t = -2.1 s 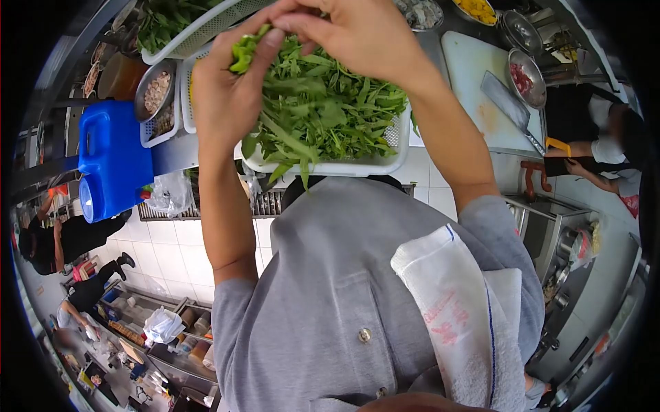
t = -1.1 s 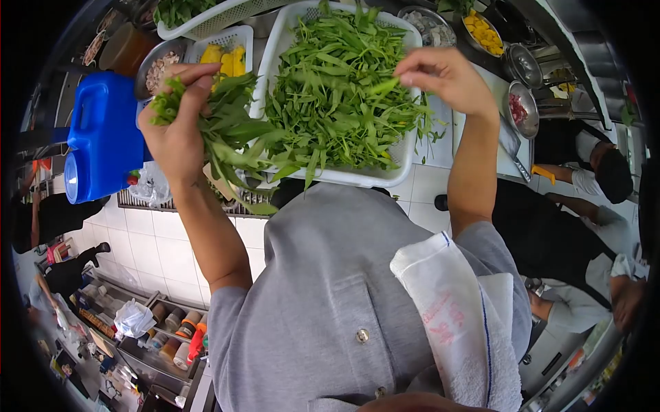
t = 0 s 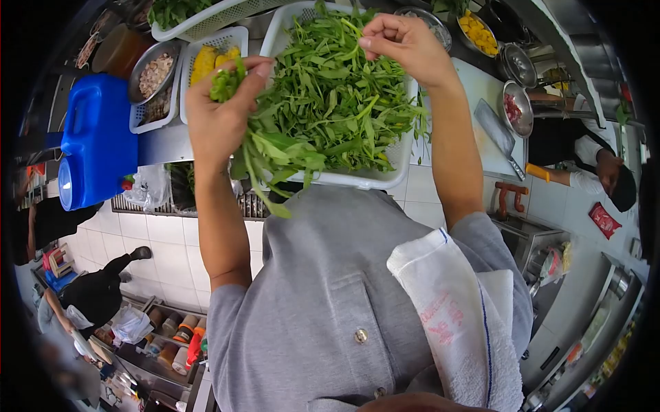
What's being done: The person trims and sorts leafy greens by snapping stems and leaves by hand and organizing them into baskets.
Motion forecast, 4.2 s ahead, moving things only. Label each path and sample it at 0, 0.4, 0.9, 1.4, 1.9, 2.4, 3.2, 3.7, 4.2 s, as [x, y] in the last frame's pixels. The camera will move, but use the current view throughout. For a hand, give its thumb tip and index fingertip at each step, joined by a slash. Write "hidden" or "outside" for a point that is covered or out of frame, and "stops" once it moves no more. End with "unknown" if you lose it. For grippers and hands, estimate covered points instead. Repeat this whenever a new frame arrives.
bunch of leafy green stems: [253, 129] [207, 141] [206, 155] [193, 177] [245, 138] [181, 157] [297, 131] [299, 119] [262, 113]
left hand: [264, 69]/[265, 63] [197, 91]/[197, 85] [191, 104]/[192, 98] [178, 129]/[176, 121] [255, 83]/[255, 59] [158, 115]/[161, 107] [316, 102]/[322, 80] [317, 73]/[315, 64] [267, 55]/[259, 42]
right hand: [362, 44]/[358, 41] [353, 105]/[340, 87] [345, 110]/[333, 98] [308, 48]/[305, 49] [275, 48]/[270, 50] [293, 121]/[293, 121] [342, 58]/[333, 62] [327, 71]/[330, 54] [322, 65]/[322, 51]

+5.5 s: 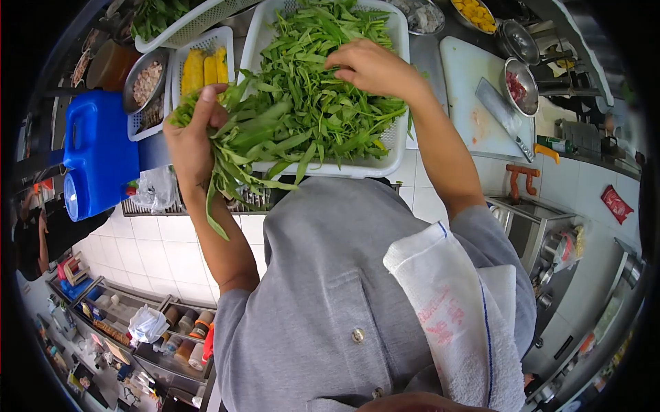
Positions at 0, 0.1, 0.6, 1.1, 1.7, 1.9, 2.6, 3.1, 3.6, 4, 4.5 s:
bunch of leafy green stems: [229, 136] [224, 141] [226, 129] [293, 103] [219, 120] [149, 169] [159, 186] [164, 185] [186, 175] [217, 159] [220, 147]
left hand: [212, 89]/[220, 90] [203, 95]/[213, 95] [217, 74]/[221, 71] [322, 53]/[319, 53] [189, 67]/[191, 55] [101, 152]/[108, 133] [114, 157]/[121, 154] [126, 156]/[130, 153] [168, 136]/[168, 134] [226, 114]/[225, 111] [216, 97]/[217, 91]
right hand: [340, 73]/[329, 65] [326, 78]/[318, 70] outside/[345, 1] [322, 33]/[315, 27] [274, 105]/[266, 82] [327, 86]/[316, 78] [366, 29]/[357, 19] [360, 130]/[365, 127] [362, 119]/[373, 114] [341, 37]/[342, 29] outside

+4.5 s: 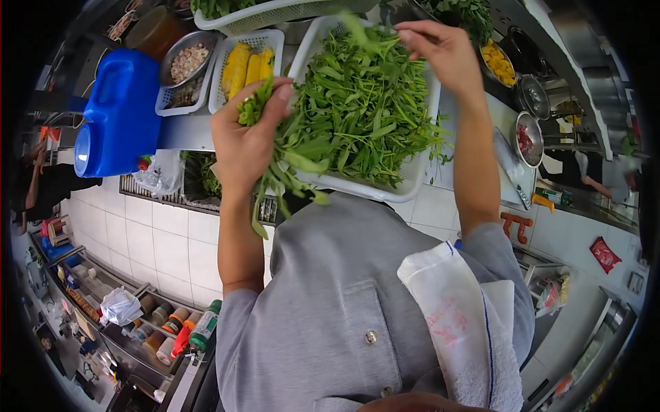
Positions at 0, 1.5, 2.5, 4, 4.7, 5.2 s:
bunch of leafy green stems: [276, 139] [245, 161] [229, 166] [230, 171] [222, 158] [215, 173]
left hand: [287, 91]/[286, 86] [235, 125]/[237, 113] [178, 132]/[195, 125] [199, 133]/[199, 138] [191, 118]/[194, 121] [181, 142]/[185, 144]
right hand: [403, 34]/[395, 29] [354, 95]/[356, 90] [379, 147]/[371, 127] [418, 97]/[409, 84] [361, 167]/[340, 149] [354, 143]/[320, 135]

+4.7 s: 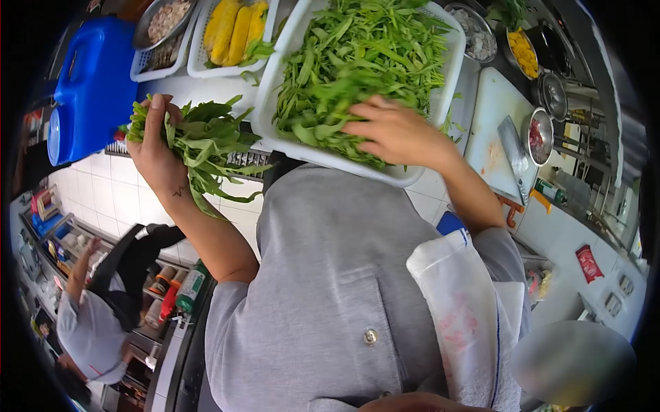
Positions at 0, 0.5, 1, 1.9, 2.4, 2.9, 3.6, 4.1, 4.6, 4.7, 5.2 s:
bunch of leafy green stems: [196, 139] [189, 155] [186, 187] [195, 176] [193, 176] [182, 176] [173, 246] [165, 228] [159, 209] [166, 204] [183, 190]
large handful of green leaf trimmings: hidden [339, 104] [473, 31] outside outside outside [169, 123] [205, 134] stops
left hand: [157, 96]/[162, 97] [148, 124]/[154, 124] [140, 166]/[149, 163] [149, 147]/[157, 136] [153, 167]/[153, 154] [155, 171]/[144, 151] [148, 243]/[149, 240] [144, 226]/[146, 222] [132, 196]/[133, 192] [131, 191]/[134, 184] [142, 162]/[145, 157]
right hand: [360, 145]/[338, 123] [354, 114]/[316, 102] [492, 62]/[490, 19] [383, 64]/[400, 1] [367, 58]/outside [398, 81]/[375, 54] [135, 177]/[120, 160] [188, 140]/[173, 133] [284, 68]/[273, 57] [380, 90]/[377, 78] [368, 103]/[363, 84]

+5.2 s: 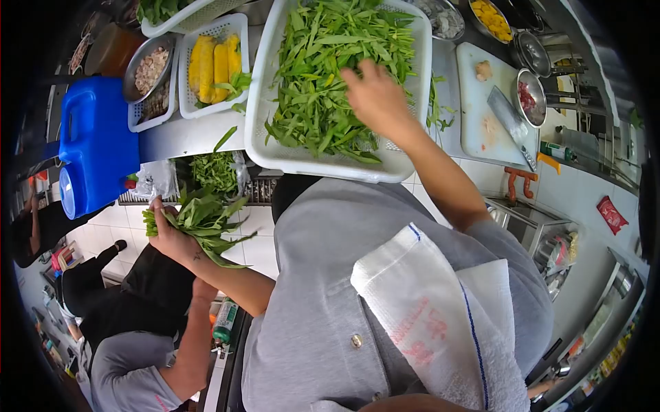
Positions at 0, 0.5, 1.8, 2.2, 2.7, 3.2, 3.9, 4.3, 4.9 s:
bunch of leafy green stems: [198, 221] [208, 230] [205, 205] [198, 218] [200, 226] [197, 241] [172, 218] [194, 230] [196, 249]
handful of green leaf trimmings: hidden hidden [349, 127] [421, 62] [503, 53] outside [89, 199] [110, 191] [178, 200]
leafy green sprig: hidden hidden hidden hidden hidden hidden hidden [160, 204] [159, 241]
left hand: [156, 202]/[157, 198] [167, 213]/[169, 207] [164, 184]/[168, 179] [158, 199]/[160, 193] [157, 211]/[160, 204] [163, 230]/[165, 224] [151, 201]/[146, 193] [176, 222]/[179, 220] [173, 243]/[174, 237]
right hand: [349, 107]/[341, 91] [325, 129]/[305, 123] [363, 142]/[334, 135] [430, 68]/[407, 32] [553, 53]/outside unknown

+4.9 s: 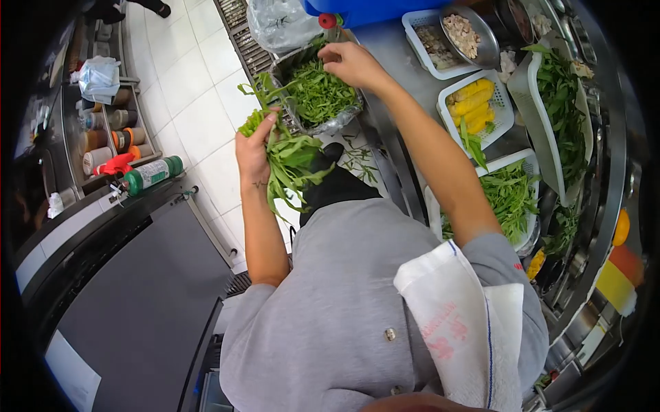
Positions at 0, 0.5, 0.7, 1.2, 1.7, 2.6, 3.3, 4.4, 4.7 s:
bunch of leafy green stems: [284, 154] [423, 190] [440, 190] [512, 268] [511, 256] [429, 220] [429, 225] [441, 240] [444, 243]
leafy green sprig: [263, 91] [477, 135] [523, 216] [529, 277] hidden hidden hidden hidden hidden
left hand: [274, 116]/[278, 112] [449, 148]/[450, 131] [471, 154]/[469, 142] [529, 272]/[536, 264] [502, 261]/[519, 268] [467, 183]/[462, 177] [461, 193]/[451, 191] [472, 222]/[469, 214] [472, 230]/[476, 217]
right hand: [325, 68]/[323, 54] [475, 175]/[492, 157] [523, 242]/[539, 238] [520, 284]/[525, 287] [515, 277]/[522, 270] [483, 270]/[484, 260] [485, 252]/[499, 239] [517, 264]/[531, 255] [493, 266]/[507, 255]

